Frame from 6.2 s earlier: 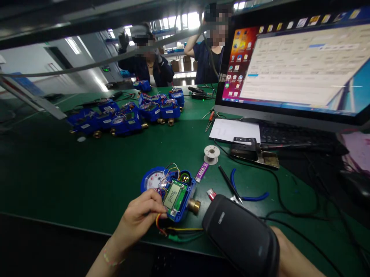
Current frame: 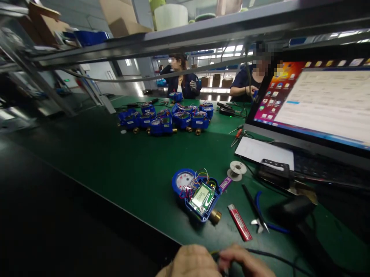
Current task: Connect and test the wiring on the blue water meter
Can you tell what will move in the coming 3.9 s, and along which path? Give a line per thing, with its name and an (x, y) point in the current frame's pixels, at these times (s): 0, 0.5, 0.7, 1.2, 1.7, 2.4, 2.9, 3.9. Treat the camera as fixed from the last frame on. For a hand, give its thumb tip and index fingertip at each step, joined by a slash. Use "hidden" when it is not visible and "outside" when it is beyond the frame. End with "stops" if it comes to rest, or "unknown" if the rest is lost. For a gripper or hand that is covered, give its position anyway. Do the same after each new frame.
test cable with colored clip leads: (223, 255) (214, 245) (211, 241) (203, 233) (199, 235) stops
red lighter: (239, 222) (239, 222) (239, 222) (239, 222) (239, 222) (239, 222) (239, 222) (233, 173)

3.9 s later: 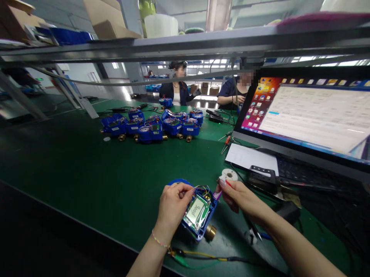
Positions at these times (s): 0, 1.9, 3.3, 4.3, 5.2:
red lighter: (228, 185) (215, 186) (213, 187) (216, 187) (216, 186)
left hand: (193, 189)/(193, 193) (200, 185)/(202, 190) stops
right hand: (220, 181)/(221, 197) (209, 180)/(217, 185) (207, 180)/(214, 183) (210, 181)/(219, 190) (209, 176)/(220, 192)

